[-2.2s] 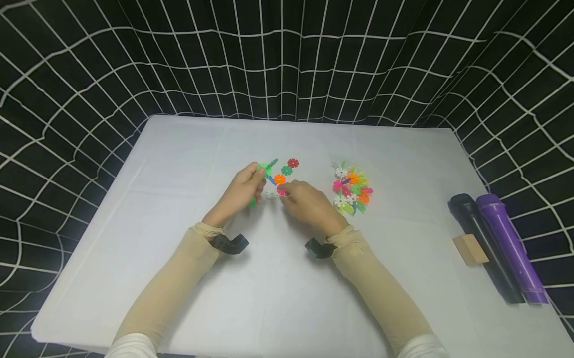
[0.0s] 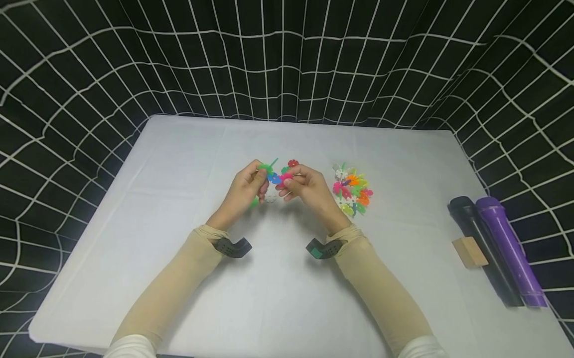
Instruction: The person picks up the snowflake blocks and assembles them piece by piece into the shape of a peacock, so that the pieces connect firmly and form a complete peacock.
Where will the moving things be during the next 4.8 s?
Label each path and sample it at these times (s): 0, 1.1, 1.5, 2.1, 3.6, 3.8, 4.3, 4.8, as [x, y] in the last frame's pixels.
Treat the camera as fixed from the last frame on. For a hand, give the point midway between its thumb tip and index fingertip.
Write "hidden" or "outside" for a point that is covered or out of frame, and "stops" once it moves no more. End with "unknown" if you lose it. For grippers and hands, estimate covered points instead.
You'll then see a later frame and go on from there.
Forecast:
white snowflake block: [271, 198] hidden hidden hidden [282, 181] stops
right hand: [289, 181] [287, 179] [284, 180] [277, 214] [280, 186] stops

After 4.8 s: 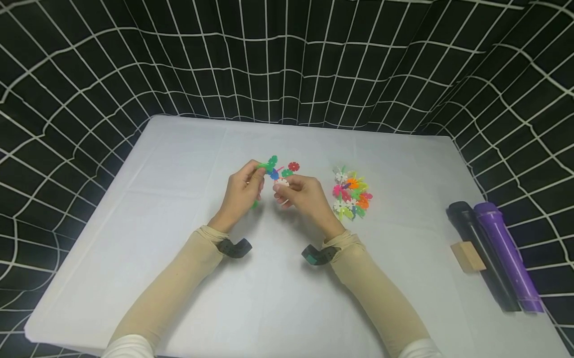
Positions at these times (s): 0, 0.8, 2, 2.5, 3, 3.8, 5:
green and blue snowflake block assembly: [270, 167] [272, 169] [274, 173] [273, 173] [274, 172] [282, 177] [271, 172]
large multicolored snowflake block assembly: [351, 194] [351, 194] [347, 199] [339, 187] [353, 187] [353, 187] [332, 179]
pink snowflake block: [280, 171] [280, 174] [287, 179] [286, 179] [289, 178] [294, 184] hidden
white snowflake block: [283, 183] [283, 183] [287, 188] [286, 188] [289, 187] [291, 196] [282, 187]
left hand: [271, 172] [273, 175] [275, 180] [274, 179] [278, 179] [283, 183] [274, 177]
right hand: [281, 190] [282, 185] [339, 168] [346, 184] [306, 166] [304, 165] [335, 177]

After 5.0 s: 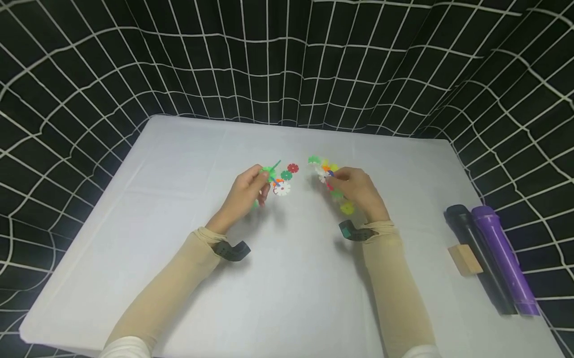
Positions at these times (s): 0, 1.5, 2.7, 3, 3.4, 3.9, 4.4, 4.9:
green and blue snowflake block assembly: [271, 173] [278, 180] [295, 163] [312, 152] [340, 156] hidden hidden hidden
large multicolored snowflake block assembly: [332, 181] [294, 167] [307, 160] [322, 154] [349, 155] [352, 165] [349, 170] [347, 175]
white snowflake block: [282, 188] [278, 198] [306, 179] [323, 168] hidden hidden hidden hidden
right hand: [335, 178] [307, 172] [317, 163] [333, 164] [357, 160] [360, 168] [350, 176] [363, 181]

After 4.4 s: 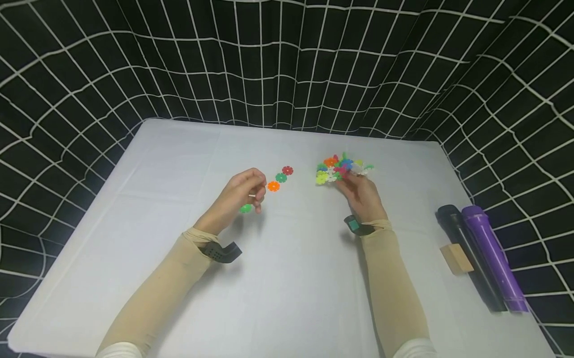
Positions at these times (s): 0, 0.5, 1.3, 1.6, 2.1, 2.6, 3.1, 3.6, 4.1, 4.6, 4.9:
light green snowflake block: [246, 208] [246, 208] [246, 208] [246, 208] [246, 206] [247, 202] [263, 183] [266, 187] [266, 189] [265, 186] [260, 182]
orange snowflake block: [273, 186] [273, 186] [273, 186] [273, 186] [274, 189] [278, 197] [276, 182] [275, 184] [275, 186] [273, 182] [268, 177]
left hand: [270, 183] [267, 182] [258, 182] [258, 193] [254, 205] [253, 206] [266, 188] [267, 191] [268, 191] [268, 187] [263, 183]
right hand: [344, 178] [356, 182] [331, 164] [294, 178] [280, 191] [281, 200] [284, 186] [282, 187] [279, 189] [283, 188] [285, 190]

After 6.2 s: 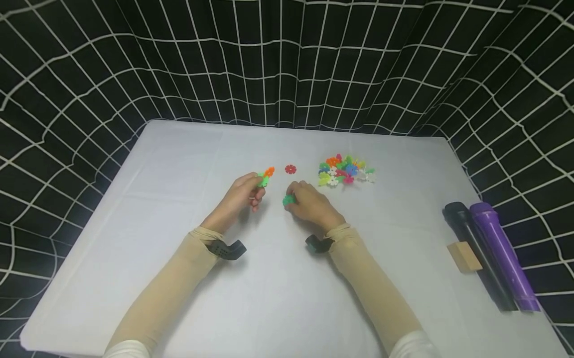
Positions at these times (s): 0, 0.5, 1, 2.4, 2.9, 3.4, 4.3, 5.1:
dark green snowflake block: [288, 201] [272, 185] [270, 187] [264, 182] [264, 182] [265, 182] [268, 182] [270, 184]
right hand: [292, 201] [281, 190] [278, 193] [328, 164] [385, 173] [369, 180] [366, 183] [364, 185]

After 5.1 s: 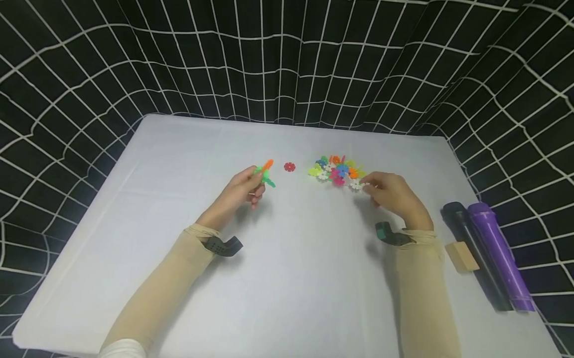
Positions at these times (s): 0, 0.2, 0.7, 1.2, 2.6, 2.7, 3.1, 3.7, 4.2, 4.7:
light green snowflake block: [263, 173] [267, 178] [272, 182] [273, 184] [255, 166] [256, 166] [262, 171] [266, 173] [265, 172] [268, 177]
orange snowflake block: [268, 165] [272, 171] [275, 175] [277, 177] [258, 155] [258, 157] [265, 162] [269, 164] stops
dark green snowflake block: [270, 182] [275, 188] [281, 191] [282, 192] [266, 173] [266, 172] [273, 176] [276, 178] stops
red snowflake block: [290, 166] [290, 166] [290, 166] [290, 166] [288, 203] [291, 209] [297, 180] [288, 184] [289, 183] [292, 181]
white snowflake block: hidden [328, 180] [297, 193] [296, 192] [275, 170] [275, 170] [283, 174] [286, 175] stops
left hand: [270, 179] [278, 185] [281, 189] [283, 191] [264, 172] [264, 172] [272, 175] [276, 177] [276, 177] [280, 184]
right hand: [365, 184] [334, 180] [303, 194] [300, 193] [295, 204] [296, 212] [298, 185] stops

